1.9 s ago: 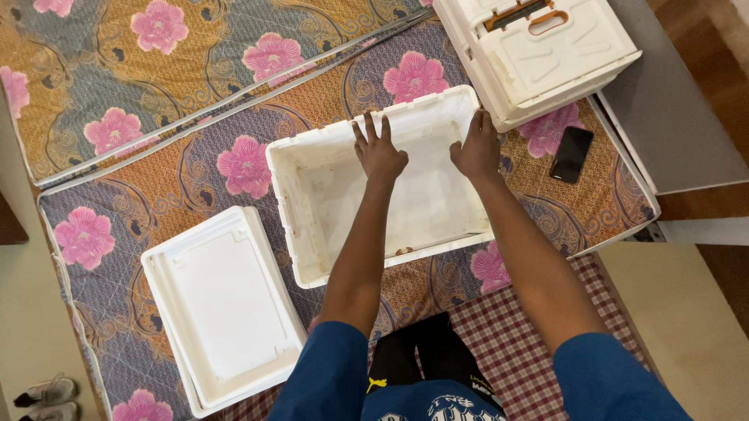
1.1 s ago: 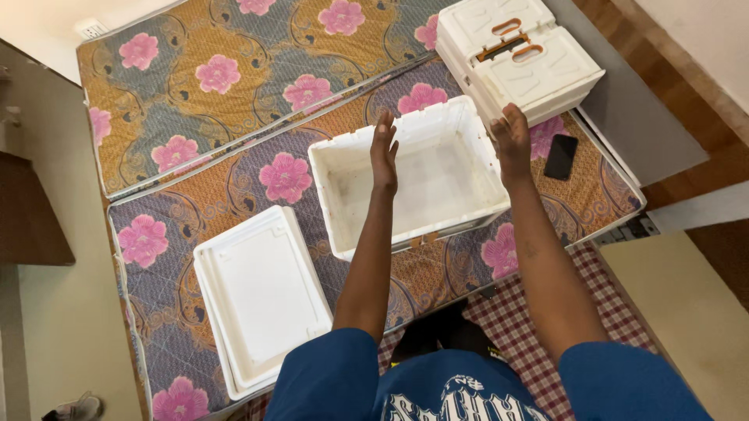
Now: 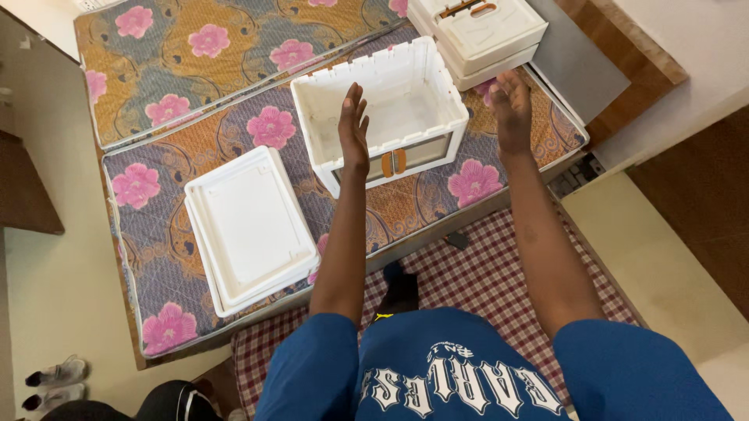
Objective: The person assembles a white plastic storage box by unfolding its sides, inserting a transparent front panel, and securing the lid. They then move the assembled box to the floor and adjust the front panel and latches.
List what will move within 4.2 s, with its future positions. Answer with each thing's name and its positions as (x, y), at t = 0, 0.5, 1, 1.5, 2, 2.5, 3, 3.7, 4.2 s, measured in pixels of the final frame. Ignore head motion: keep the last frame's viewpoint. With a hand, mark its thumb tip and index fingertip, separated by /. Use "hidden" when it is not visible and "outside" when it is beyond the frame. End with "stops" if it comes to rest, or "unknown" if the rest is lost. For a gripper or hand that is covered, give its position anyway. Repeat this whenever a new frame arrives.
white rectangular plastic rim frame: (252, 223) (252, 223) (252, 223) (252, 223) (252, 223) (259, 215) (235, 200) (262, 159) (306, 145)
left hand: (347, 103)/(353, 84) (297, 171)/(302, 147) (225, 214)/(237, 194) (237, 251)/(248, 241) (245, 256)/(257, 248) (247, 259)/(261, 254) (259, 249)/(266, 249) (252, 241)/(248, 230) (249, 241)/(246, 220)
right hand: (496, 85)/(503, 68) (466, 136)/(473, 117) (374, 180)/(382, 166) (326, 234)/(330, 224) (307, 250)/(321, 243) (308, 242)/(316, 245) (278, 228)/(279, 227) (282, 222)/(284, 212) (322, 204)/(328, 196)

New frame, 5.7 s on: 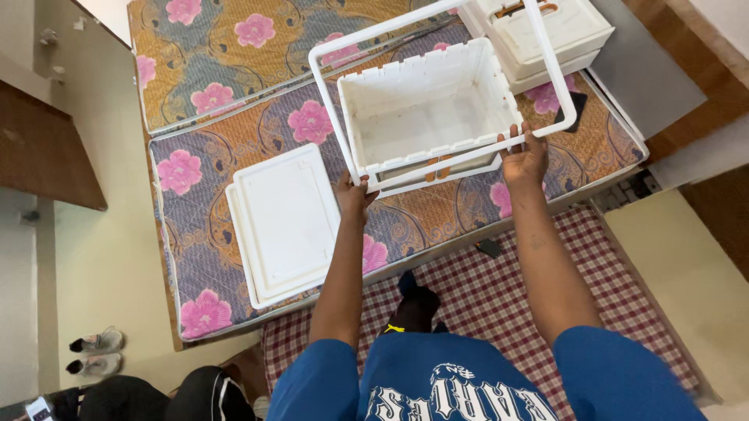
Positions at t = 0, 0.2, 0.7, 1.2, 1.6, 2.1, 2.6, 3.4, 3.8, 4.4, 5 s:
left hand: (366, 184)/(352, 166) (362, 174)/(349, 160) (362, 167)/(352, 153) (370, 166)/(360, 151) (371, 165)/(366, 152) (369, 165)/(365, 153) (375, 163)/(370, 151) (375, 162)/(371, 152) (373, 161)/(372, 155) (372, 164)/(368, 159) (410, 170)/(406, 147)
right hand: (528, 131)/(537, 126) (528, 122)/(544, 122) (520, 132)/(534, 119) (524, 121)/(532, 110) (525, 124)/(530, 115) (526, 126)/(533, 118) (531, 125)/(536, 119) (536, 123)/(536, 120) (533, 124)/(534, 119) (531, 123)/(533, 118) (493, 146)/(510, 134)

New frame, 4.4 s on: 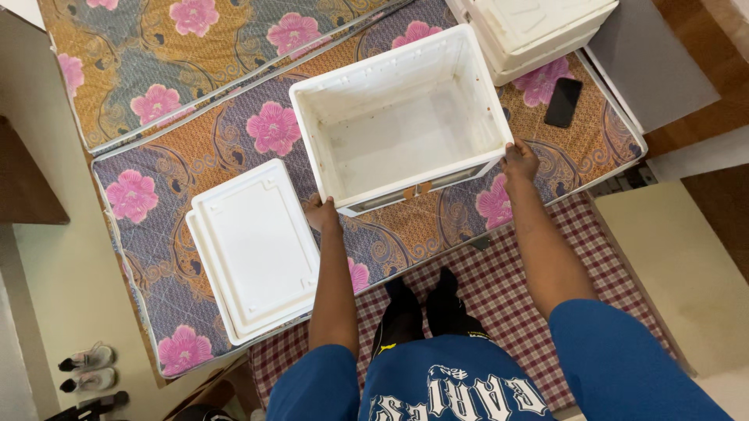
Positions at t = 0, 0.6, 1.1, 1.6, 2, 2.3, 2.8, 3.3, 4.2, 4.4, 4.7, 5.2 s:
left hand: (331, 197)/(326, 192) (373, 209)/(366, 182) (397, 209)/(398, 181) (398, 213)/(398, 184) (424, 199)/(424, 172) (449, 187)/(450, 160) (452, 175)/(457, 160) (451, 174)/(452, 157) (342, 140)/(313, 123) (341, 141)/(312, 122) (329, 116)/(307, 113) (288, 126)/(277, 112)
right hand: (508, 141)/(510, 134) (465, 172)/(484, 156) (438, 200)/(439, 173) (446, 201)/(440, 173) (459, 170)/(466, 151) (486, 149)/(505, 120) (485, 112)/(499, 82) (470, 92)/(485, 59) (409, 84)/(415, 50) (406, 86)/(414, 53) (397, 74)/(408, 53) (417, 66)/(426, 51)

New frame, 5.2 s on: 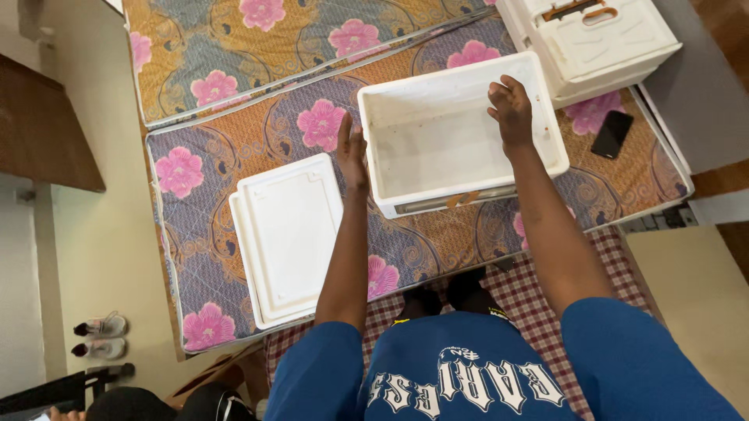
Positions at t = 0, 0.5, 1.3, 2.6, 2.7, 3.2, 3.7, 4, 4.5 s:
clean white plastic lid: (294, 237) (294, 237) (294, 237) (294, 237) (297, 235) (288, 239) (289, 235) (286, 219) (368, 194)
left hand: (358, 130)/(347, 116) (345, 181)/(341, 155) (304, 326)/(305, 287) (297, 304)/(306, 291) (300, 305)/(314, 295) (300, 309)/(316, 304) (296, 327)/(285, 312) (286, 334)/(280, 316) (302, 321)/(301, 299)
right hand: (493, 91)/(500, 78) (523, 146)/(528, 124) (497, 259)/(495, 229) (339, 277)/(347, 270) (337, 277)/(343, 271) (327, 281)/(331, 282) (332, 301)/(333, 295) (332, 301)/(332, 292) (407, 268)/(408, 253)

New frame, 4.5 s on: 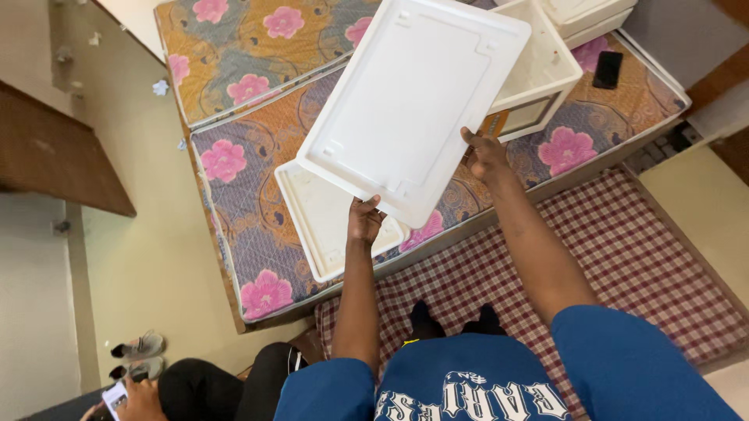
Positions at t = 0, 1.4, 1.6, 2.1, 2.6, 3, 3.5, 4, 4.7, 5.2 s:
clean white plastic lid: (412, 105) (502, 34) (501, 40) (501, 48) (499, 52) (502, 49) (505, 45) (502, 49) (497, 48) (496, 51)
left hand: (378, 196)/(373, 184) (444, 109)/(429, 92) (444, 109)/(429, 96) (443, 108)/(429, 97) (438, 110)/(424, 102) (437, 110)/(423, 104) (458, 104)/(446, 98) (499, 106)/(500, 98) (491, 116)/(495, 97) (499, 109)/(492, 98)
right hand: (464, 129)/(460, 126) (571, 54)/(575, 48) (565, 61)/(571, 57) (562, 66)/(568, 64) (567, 62)/(558, 75) (569, 63)/(563, 82) (566, 67)/(572, 73) (550, 83)/(550, 79) (545, 84)/(542, 80) (542, 89)/(541, 79)

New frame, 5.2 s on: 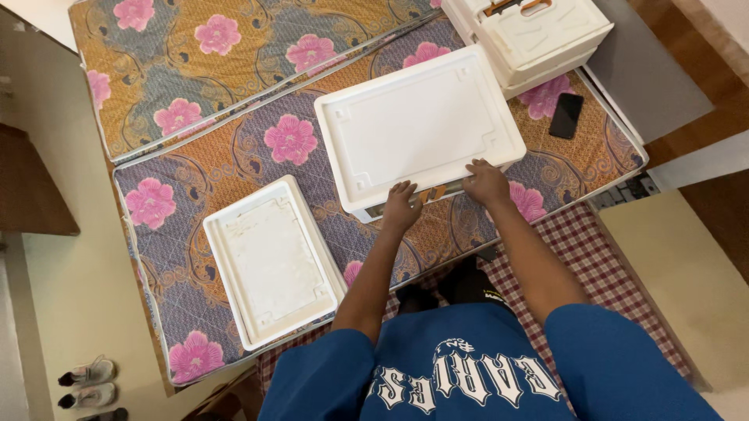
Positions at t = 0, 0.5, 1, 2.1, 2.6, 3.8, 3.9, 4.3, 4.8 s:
clean white plastic lid: (419, 127) (416, 127) (420, 123) (422, 122) (419, 119) (417, 109) (417, 109) (419, 107) (416, 114)
left hand: (419, 198)/(413, 183) (414, 183)/(402, 158) (416, 178)/(395, 151) (393, 161)/(346, 140) (396, 134)/(356, 106) (407, 102)/(375, 58) (407, 101)/(375, 57) (408, 103)/(376, 59) (406, 105)/(375, 70)
right hand: (465, 179)/(467, 165) (466, 159)/(471, 136) (463, 156)/(473, 134) (475, 127)/(495, 109) (462, 97)/(478, 70) (432, 71)/(440, 39) (433, 70)/(440, 39) (432, 71)/(440, 39) (442, 80)/(449, 46)

